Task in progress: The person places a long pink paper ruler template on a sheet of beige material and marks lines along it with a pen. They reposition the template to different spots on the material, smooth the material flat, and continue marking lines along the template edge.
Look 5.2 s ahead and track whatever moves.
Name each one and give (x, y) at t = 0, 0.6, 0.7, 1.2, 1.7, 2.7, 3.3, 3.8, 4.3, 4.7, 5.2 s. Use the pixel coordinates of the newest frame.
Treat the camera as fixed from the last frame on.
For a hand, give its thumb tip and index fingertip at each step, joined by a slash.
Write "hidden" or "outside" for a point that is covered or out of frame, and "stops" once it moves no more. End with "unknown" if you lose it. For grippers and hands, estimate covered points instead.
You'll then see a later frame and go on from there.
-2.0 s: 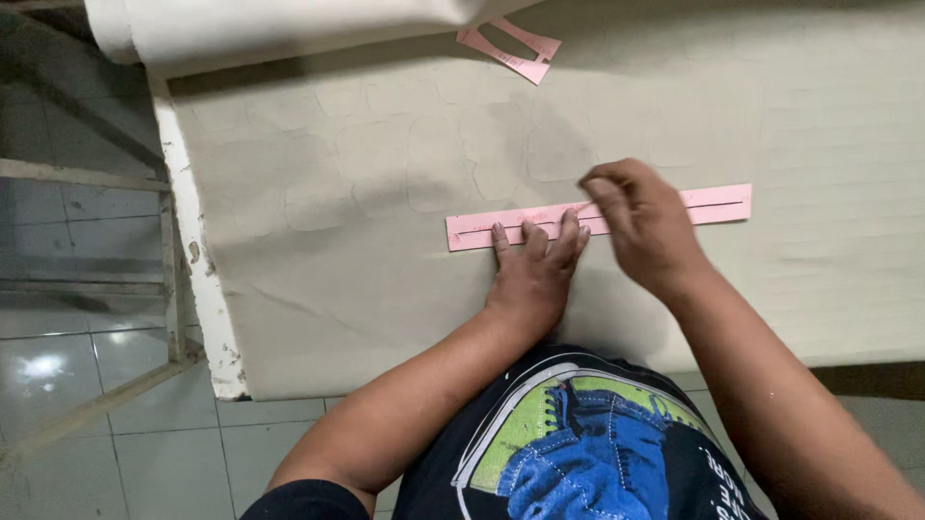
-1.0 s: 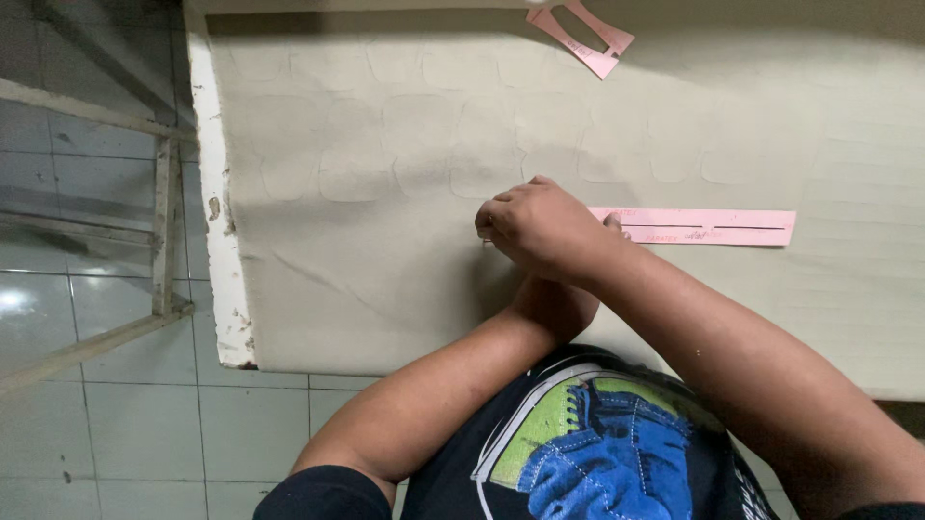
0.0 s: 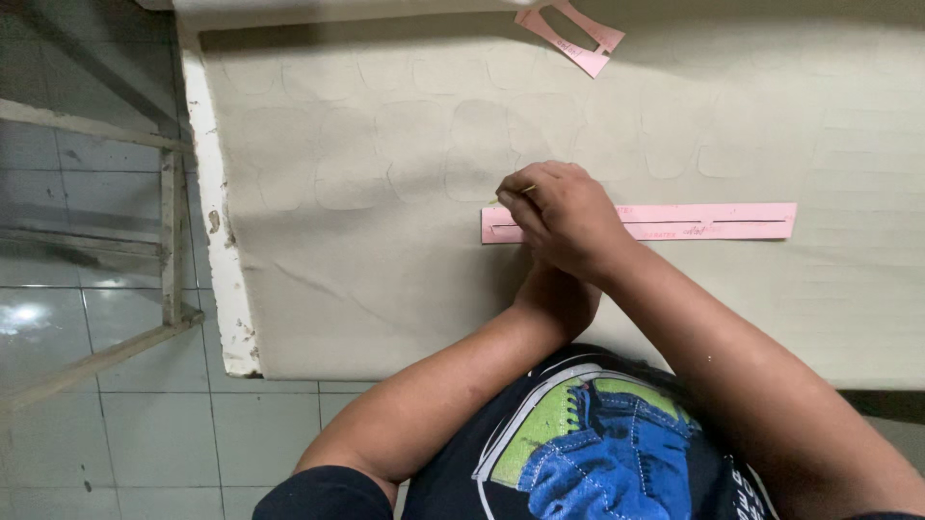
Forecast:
long pink paper ruler template: (637, 222) (637, 222) (636, 221) (629, 218) (700, 148) (700, 251) (708, 245) (668, 276) (734, 95) (688, 183) (730, 270)
thin gold pen: (523, 189) (786, 271) (780, 269) hidden hidden hidden hidden hidden hidden hidden (904, 233)
large beige material sheet: (578, 188) (578, 188) (578, 188) (578, 188) (578, 188) (531, 222) (591, 196) (677, 214) (719, 210) (706, 179) (721, 141)
left hand: (592, 269)/(600, 237) (594, 279)/(618, 232) (593, 276)/(618, 229) (584, 272)/(602, 232) (552, 268)/(550, 243) (542, 301)/(549, 296) (519, 293)/(520, 294) (472, 287)/(476, 288) (492, 184)/(484, 178) (473, 176)/(460, 177) (688, 21)/outside
right hand: (509, 198)/(512, 194) (769, 264)/(792, 251) (766, 269)/(782, 258) (744, 252)/(788, 221) (682, 278)/(701, 263) (706, 337)/(709, 330) (749, 313)/(757, 306) (777, 309)/(776, 301) (870, 164)/(885, 160) (807, 238)/(813, 236) (908, 235)/(899, 226)

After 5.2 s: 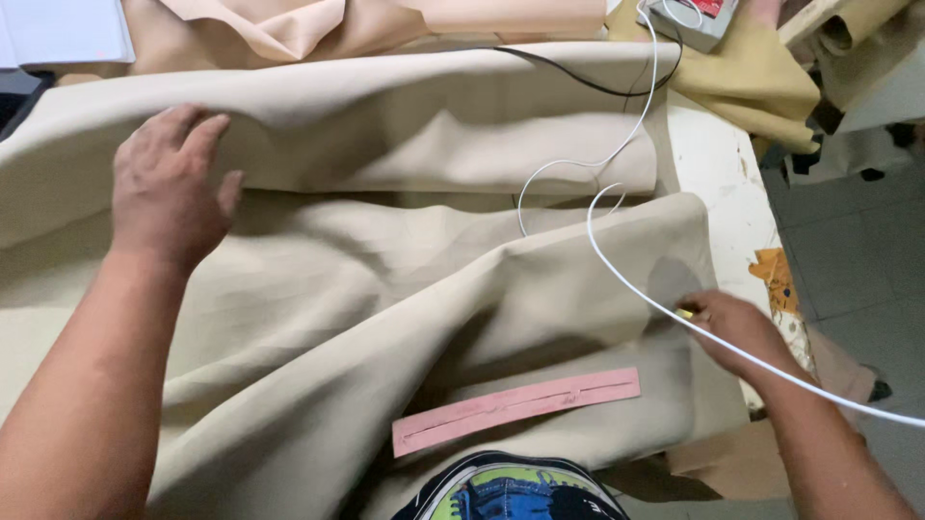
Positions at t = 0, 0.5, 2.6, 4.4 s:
thin gold pen: (684, 313) (599, 150) hidden (456, 181)
large beige material sheet: (376, 274) (413, 227) (313, 240) (270, 268)
left hand: (251, 168)/(229, 105) (363, 130)/(372, 91) (332, 186)/(325, 167) outside
right hand: (684, 316)/(678, 305) (591, 150)/(579, 124) unknown

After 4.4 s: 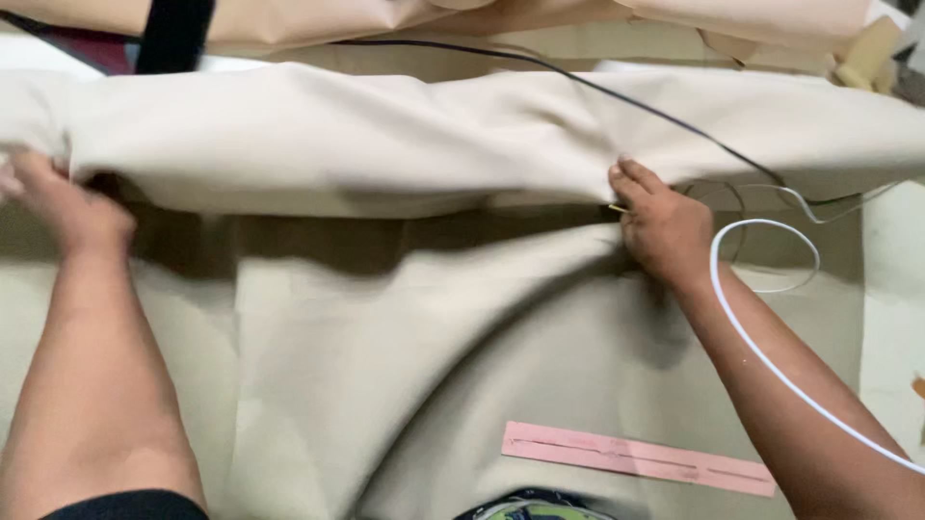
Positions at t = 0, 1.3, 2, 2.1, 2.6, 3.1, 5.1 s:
thin gold pen: (619, 208) hidden hidden (852, 446) hidden hidden hidden
large beige material sheet: (419, 274) (425, 245) (443, 312) (437, 336) (448, 313) (464, 292) (468, 253)
black cable: (593, 84) (593, 84) (593, 84) (593, 84) (593, 84) (593, 84) outside
left hand: outside (132, 158)/(105, 145) (162, 507)/(222, 457) (163, 498)/(213, 456) (173, 432)/(181, 452) (164, 400)/(80, 408) (327, 134)/(331, 144)

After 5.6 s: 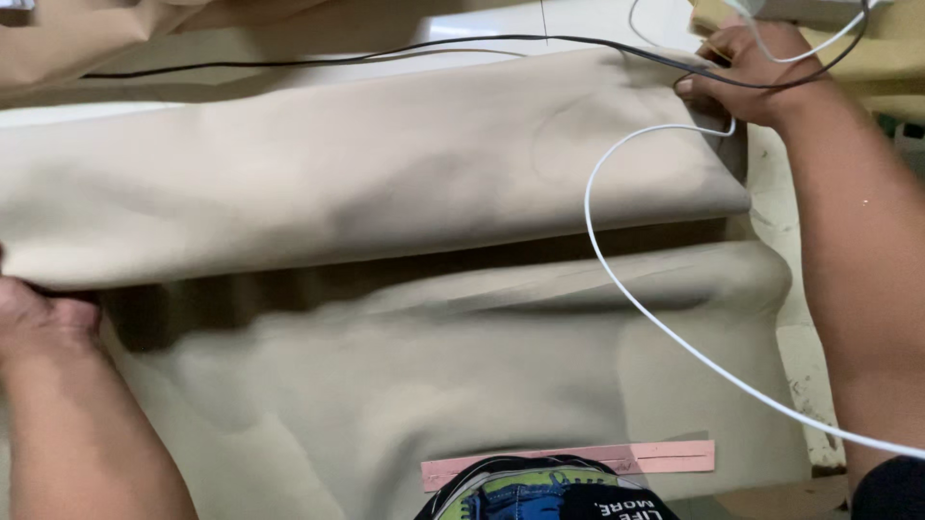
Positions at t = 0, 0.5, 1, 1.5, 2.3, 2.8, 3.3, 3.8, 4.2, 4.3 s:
long pink paper ruler template: (569, 458) (569, 458) (584, 490) (592, 483) (573, 445) (591, 404) (616, 349) (605, 358) (600, 371) (600, 372)
thin gold pen: (714, 53) outside (885, 333) (853, 482) (692, 402) hidden hidden hidden hidden hidden
large beige material sheet: (390, 282) (405, 278) (433, 357) (467, 465) (437, 377) stops
left hand: outside/(27, 164) (97, 259)/(92, 257) (471, 487)/(472, 436) outside/(468, 488) (530, 441)/(537, 401) (492, 384)/(495, 350) (473, 384)/(465, 340) (457, 389)/(433, 363) (437, 393)/(417, 375) (437, 395)/(418, 376)
right hand: (660, 85)/(683, 55) (856, 127)/(853, 127) (761, 444)/(789, 441) (805, 473)/(827, 466) (655, 430)/(684, 380) (726, 422)/(734, 409) (756, 315)/(766, 309) (755, 328)/(766, 319) (746, 351)/(764, 331) (747, 352)/(766, 333)

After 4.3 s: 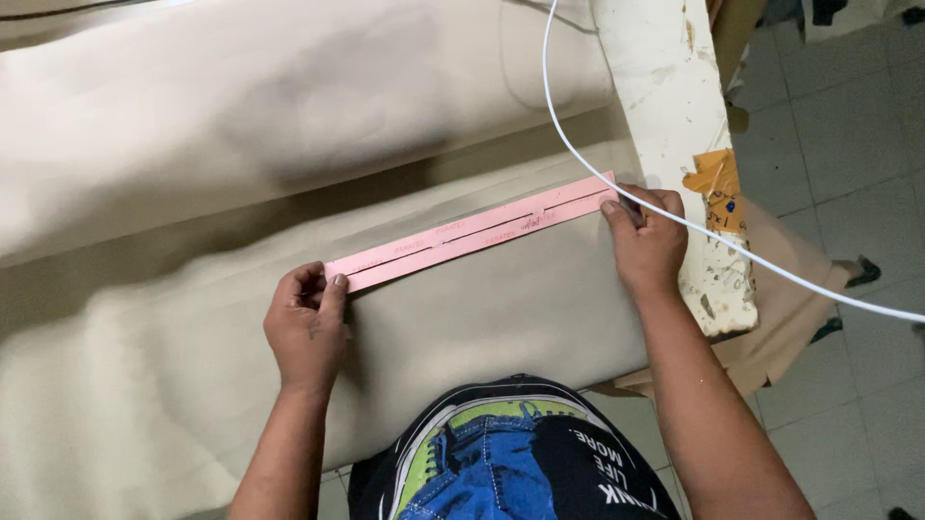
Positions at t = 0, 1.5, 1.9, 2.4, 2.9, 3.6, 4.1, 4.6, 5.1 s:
long pink paper ruler template: (471, 234) (495, 223) (486, 225) (485, 222) (485, 224) (509, 215) (495, 221) (484, 225) (478, 229)
thin gold pen: hidden hidden hidden (647, 195) (651, 188) (656, 178) (655, 188) (641, 192) (640, 196)
left hand: (338, 278)/(322, 268) (360, 294)/(337, 262) (351, 287)/(337, 259) (435, 261)/(497, 224) (453, 259)/(508, 217) (455, 281)/(474, 232) (453, 270)/(467, 242) (472, 247)/(551, 200) (476, 238)/(568, 201)
right hand: (606, 207)/(620, 188) (619, 193)/(633, 172) (617, 197)/(630, 177) (618, 192)/(630, 174) (662, 174)/(662, 179) (628, 176)/(639, 183) (628, 189)/(636, 183) (614, 197)/(633, 175) (618, 199)/(631, 180)

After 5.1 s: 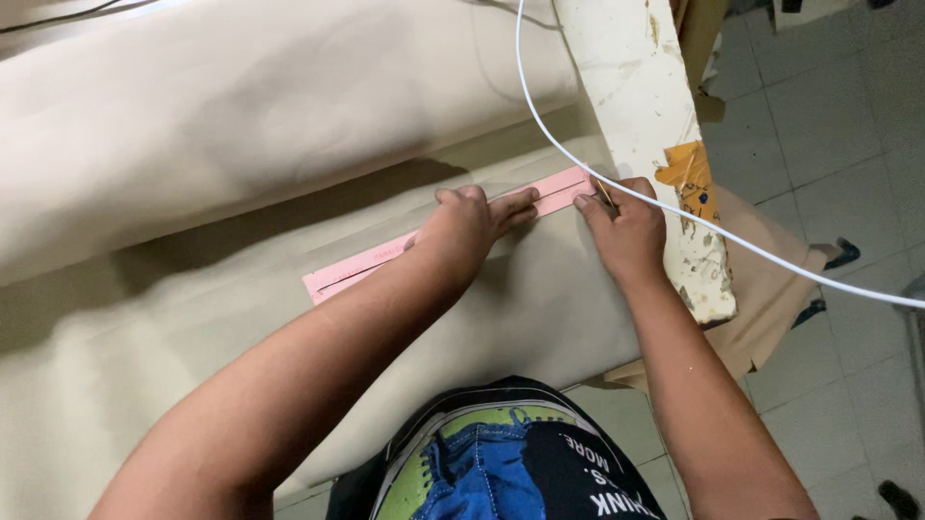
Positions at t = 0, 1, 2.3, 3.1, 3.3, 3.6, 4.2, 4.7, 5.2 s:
long pink paper ruler template: (449, 235) (451, 236) (462, 226) (466, 223) (463, 224) (464, 225) (467, 223) (462, 226) (452, 233)
thin gold pen: (604, 194) (624, 183) (532, 237) (384, 290) (366, 297) (441, 261) (556, 214) (336, 271) (315, 271)
left hand: (447, 245)/(535, 203) (448, 239)/(551, 190) (476, 212)/(498, 189) (411, 252)/(381, 256) (406, 256)/(380, 257) (409, 257)/(383, 258) (398, 262)/(395, 255) (422, 287)/(402, 252) (417, 284)/(393, 251)
right hand: (583, 197)/(594, 178) (615, 181)/(610, 180) (521, 241)/(517, 235) (374, 298)/(370, 288) (353, 303)/(350, 295) (425, 272)/(423, 262) (542, 219)/(543, 219) (332, 280)/(333, 274) (312, 272)/(312, 269)

